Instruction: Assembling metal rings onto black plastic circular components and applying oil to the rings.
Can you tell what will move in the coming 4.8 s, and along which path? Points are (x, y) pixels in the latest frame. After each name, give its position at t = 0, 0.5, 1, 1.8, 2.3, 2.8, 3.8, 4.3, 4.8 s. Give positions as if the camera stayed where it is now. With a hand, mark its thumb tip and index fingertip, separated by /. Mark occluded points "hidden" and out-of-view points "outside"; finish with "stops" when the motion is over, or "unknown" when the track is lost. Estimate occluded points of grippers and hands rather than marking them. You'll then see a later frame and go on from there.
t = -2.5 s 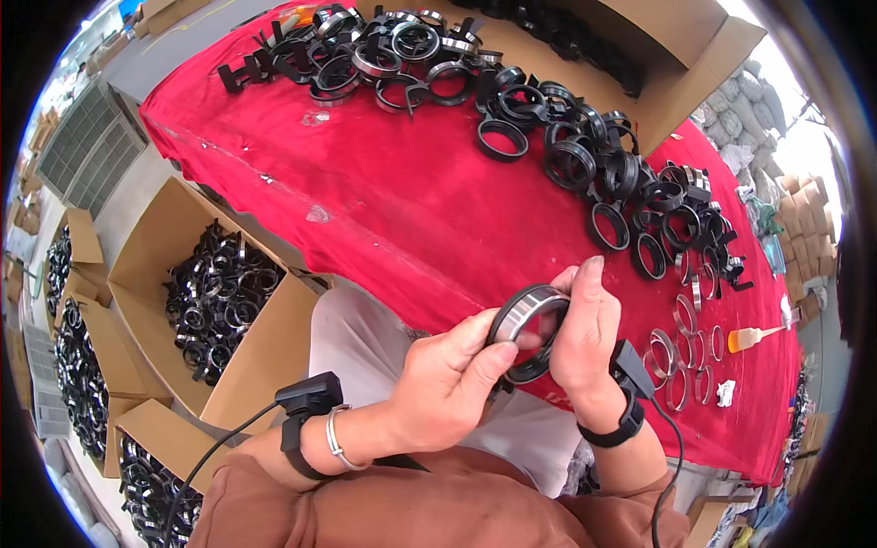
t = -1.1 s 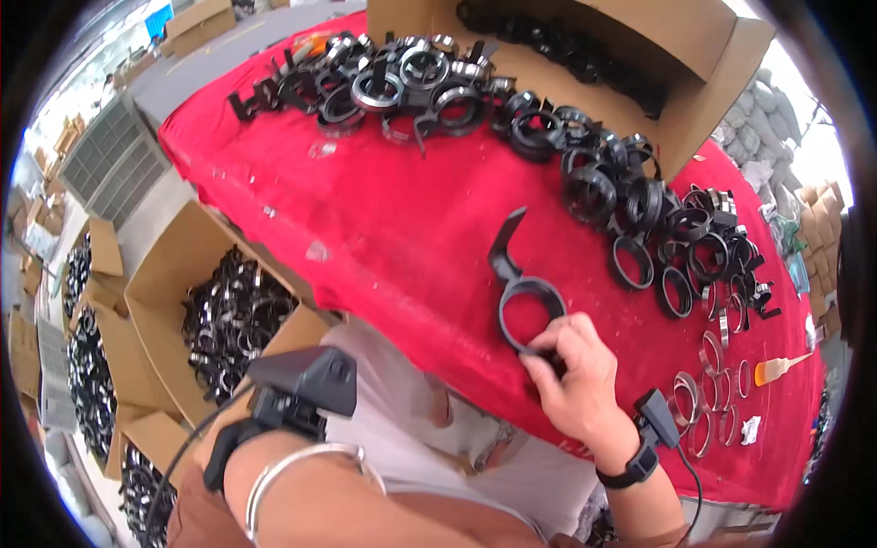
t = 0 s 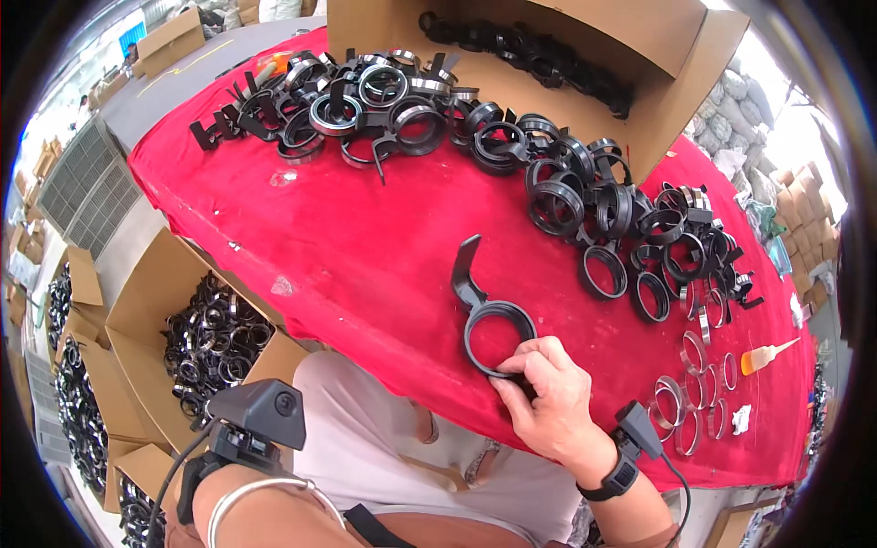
black plastic ring with tab: (499, 338) (503, 339) (507, 340) (516, 347) (587, 460) (561, 469) (494, 450) stops
silver metal ring: (669, 403) (669, 403) (669, 403) (669, 403) (669, 403) (669, 394) (603, 355) (589, 375) (595, 394)
left hand: outside/(289, 521) outside/(269, 498) outside/(246, 472) unknown
right hand: (501, 382)/(510, 372) (503, 382)/(513, 370) (503, 385)/(513, 373) (493, 388)/(505, 377) (556, 479)/(565, 461) (652, 405)/(697, 373) (582, 382)/(636, 338) (601, 425)/(632, 355) (608, 421)/(607, 366)

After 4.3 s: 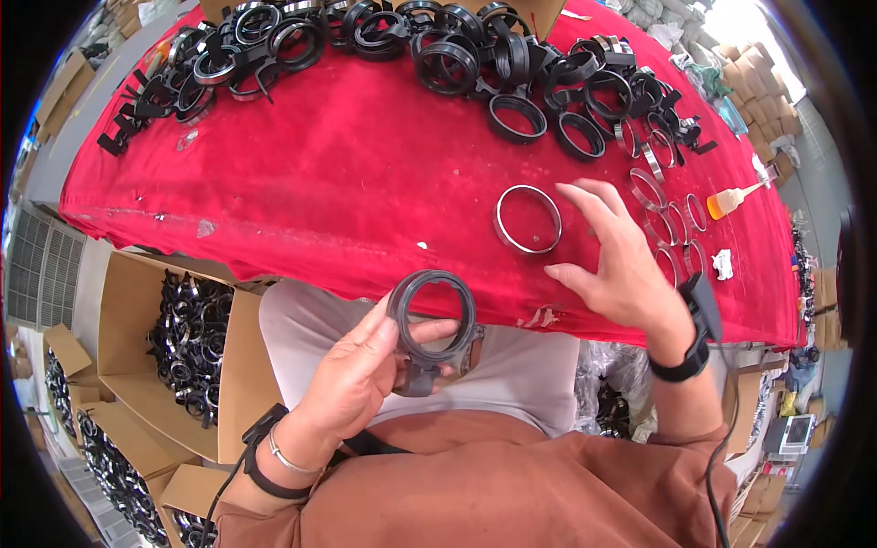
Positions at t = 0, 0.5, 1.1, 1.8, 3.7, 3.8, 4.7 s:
black plastic ring with tab: (432, 316) (428, 314) (443, 285) (439, 303) outside outside hidden
silver metal ring: (528, 219) (534, 233) (496, 275) (441, 299) outside outside hidden
left hand: (388, 314)/(416, 285) (383, 311)/(418, 283) (402, 283)/(419, 244) (410, 322)/(425, 278) outside outside (408, 138)/(502, 189)
right hand: (559, 271)/(568, 189) (563, 264)/(536, 198) (488, 328)/(511, 232) (489, 237)/(464, 231) (526, 303)/(538, 283) (537, 308)/(553, 287) (619, 283)/(653, 228)

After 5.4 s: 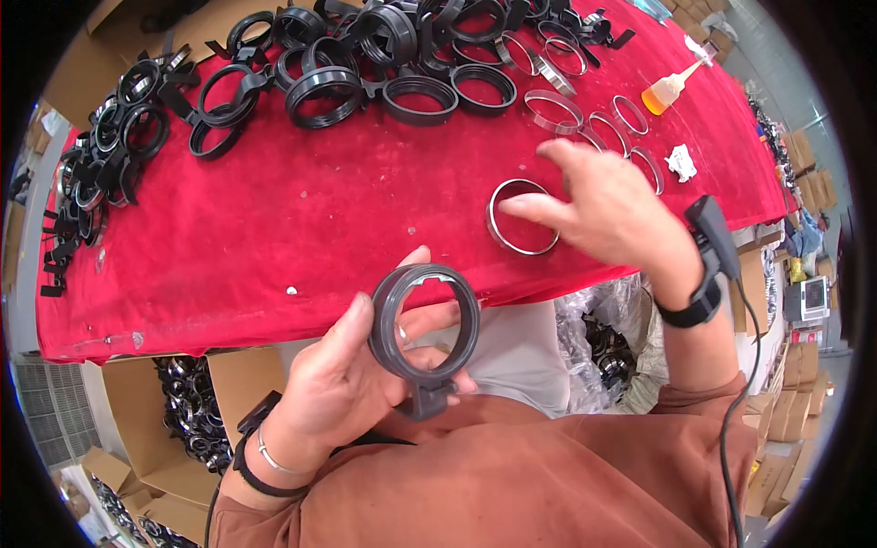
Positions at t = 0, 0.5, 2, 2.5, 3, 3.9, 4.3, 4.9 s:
black plastic ring with tab: (425, 323) (419, 314) (427, 267) (139, 75) (162, 92) stops
silver metal ring: (523, 216) (530, 218) (432, 260) (149, 65) (173, 83) stops
black plastic ring with tab: hidden hidden hidden hidden hidden (325, 212) (409, 279) (434, 291)
silver metal ring: (606, 204) (606, 204) (606, 204) (606, 204) (606, 204) (614, 214) (590, 217) (540, 216)
left hand: (343, 278)/(419, 254) (353, 301)/(410, 257) (407, 312)/(408, 248) (147, 86)/(136, 91) (278, 84)/(261, 68) (340, 349)/(324, 263) (417, 394)/(400, 324) (389, 314)/(439, 306)
right hand: (520, 212)/(549, 161) (568, 230)/(519, 179) (459, 134)/(432, 228) (317, 123)/(328, 147) (474, 203)/(470, 203) (595, 242)/(643, 189) (586, 245)/(622, 189) (544, 262)/(563, 186)

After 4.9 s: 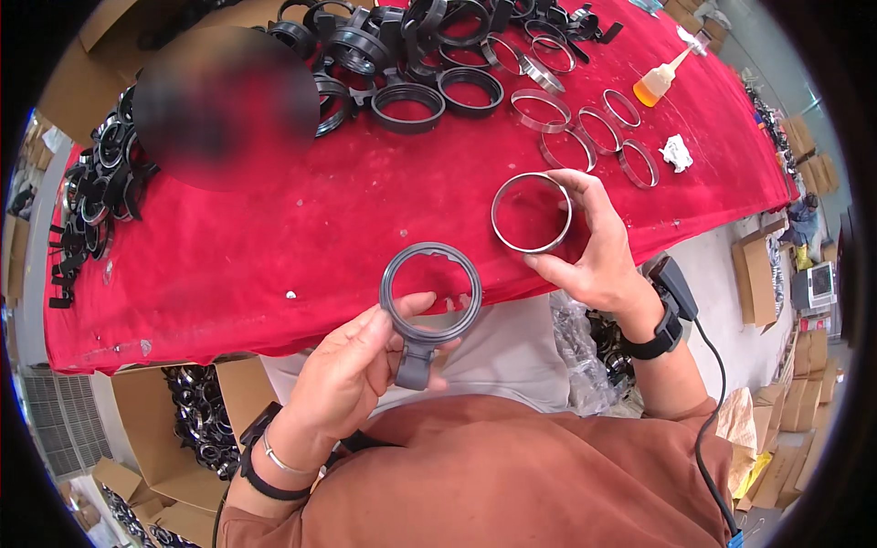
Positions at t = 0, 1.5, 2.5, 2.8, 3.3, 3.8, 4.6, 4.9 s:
black plastic ring with tab: (430, 292) (446, 264) (452, 305) (403, 191) (392, 10) stops
silver metal ring: (532, 212) (446, 266) (457, 300) (409, 186) (392, 6) stops
black plastic ring with tab: (210, 121) (210, 121) (210, 121) (210, 121) (210, 121) (211, 63) (352, 278) (399, 284)
silver metal ring: (567, 151) (567, 151) (567, 151) (567, 151) (567, 151) (565, 149) (554, 145) (494, 195)
left hand: (381, 313)/(432, 304) (364, 272)/(379, 207) (386, 372)/(368, 244) (330, 236)/(305, 159) (211, 102)/(230, 87) (185, 121)/(188, 98) (329, 366)/(365, 296) (326, 295)/(382, 295)
right hand: (536, 258)/(551, 181) (426, 329)/(415, 208) (416, 381)/(398, 249) (372, 267)/(363, 141) outside (554, 165)/(596, 124) (566, 111)/(558, 156) (493, 146)/(501, 182)

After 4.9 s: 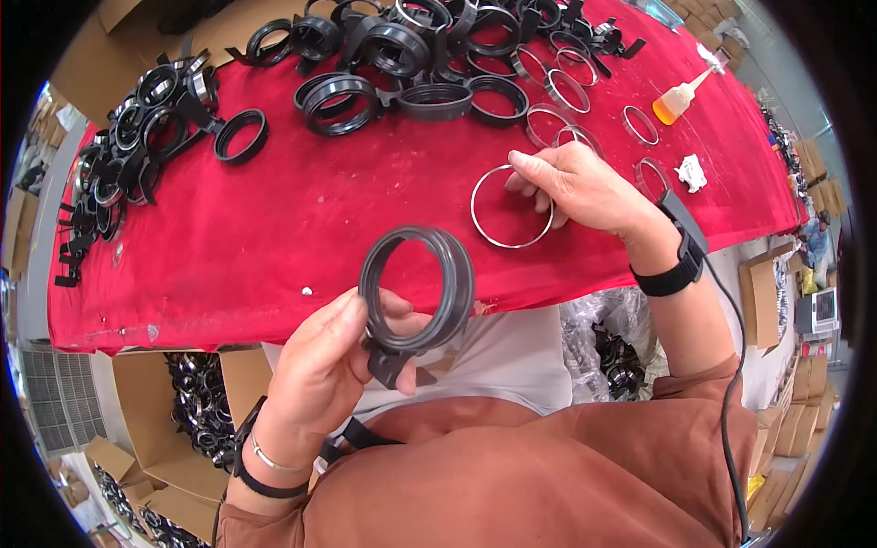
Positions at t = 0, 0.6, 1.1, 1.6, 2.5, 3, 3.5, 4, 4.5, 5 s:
black plastic ring with tab: (417, 289) (401, 239) (397, 229) (384, 246) (234, 102) stops
silver metal ring: (513, 207) (505, 208) (372, 231) (365, 246) (236, 98) stops
black plastic ring with tab: (240, 136) (240, 136) (240, 136) (240, 136) (240, 136) (244, 123) (284, 171) (421, 219) (434, 226) (387, 238)
silver metal ring: (577, 144) (577, 144) (577, 144) (577, 144) (578, 158) (566, 186) (561, 205) (549, 196) (432, 222) (394, 237)
left hand: (345, 296)/(399, 299) (333, 253)/(367, 220) (348, 245)/(354, 193) (320, 271)/(328, 208) (206, 157)/(232, 120) (228, 158)/(228, 135) (209, 193)/(288, 167) (352, 221)/(395, 192) (395, 242)/(411, 185) (313, 251)/(353, 213)
right hand: (514, 158)/(518, 194) (514, 240)/(500, 163) (414, 282)/(392, 162) (422, 211)/(406, 188) (568, 180)/(616, 139) (558, 221)/(593, 147) (575, 246)/(577, 171) (547, 231)/(551, 154) (454, 278)/(432, 159) (430, 222)/(414, 205)

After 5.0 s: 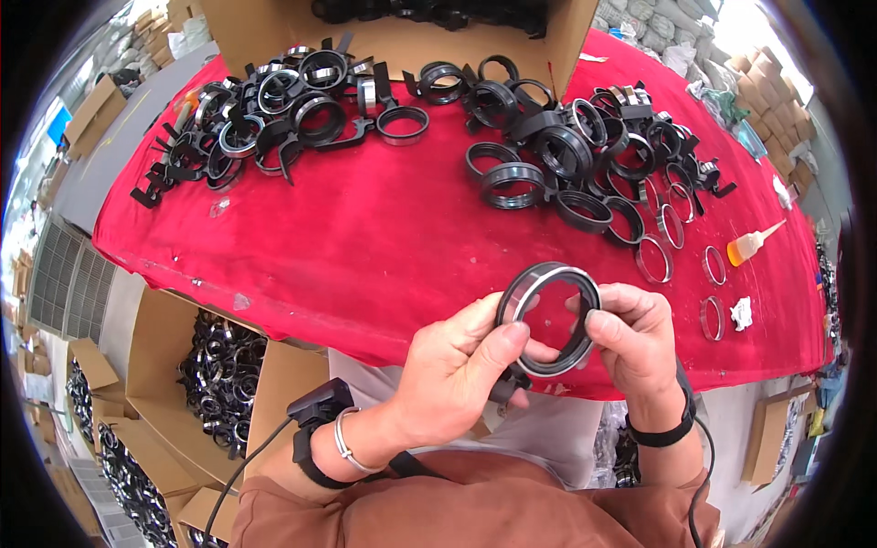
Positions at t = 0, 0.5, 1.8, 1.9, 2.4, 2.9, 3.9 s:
black plastic ring with tab: (548, 319) (435, 73) (436, 105) stops
silver metal ring: (551, 319) (438, 71) (437, 102) stops
black plastic ring with tab: (513, 185) (513, 183) (515, 272) (524, 286) (557, 331) (553, 340) (554, 343)
silver metal ring: (654, 259) (654, 259) (659, 289) (660, 299) (665, 329) (656, 345) (657, 344)
left hand: (519, 316)/(531, 291) (425, 60)/(409, 48) (505, 315)/(531, 303) (515, 331)/(537, 317) (544, 354)/(562, 352) (541, 364)/(559, 362) (540, 349)/(549, 322)
right hand: (585, 319)/(572, 300) (539, 196)/(553, 155) (652, 313)/(685, 267) (646, 321)/(686, 274) (645, 353)/(694, 302) (631, 363)/(670, 318) (642, 366)/(673, 313)

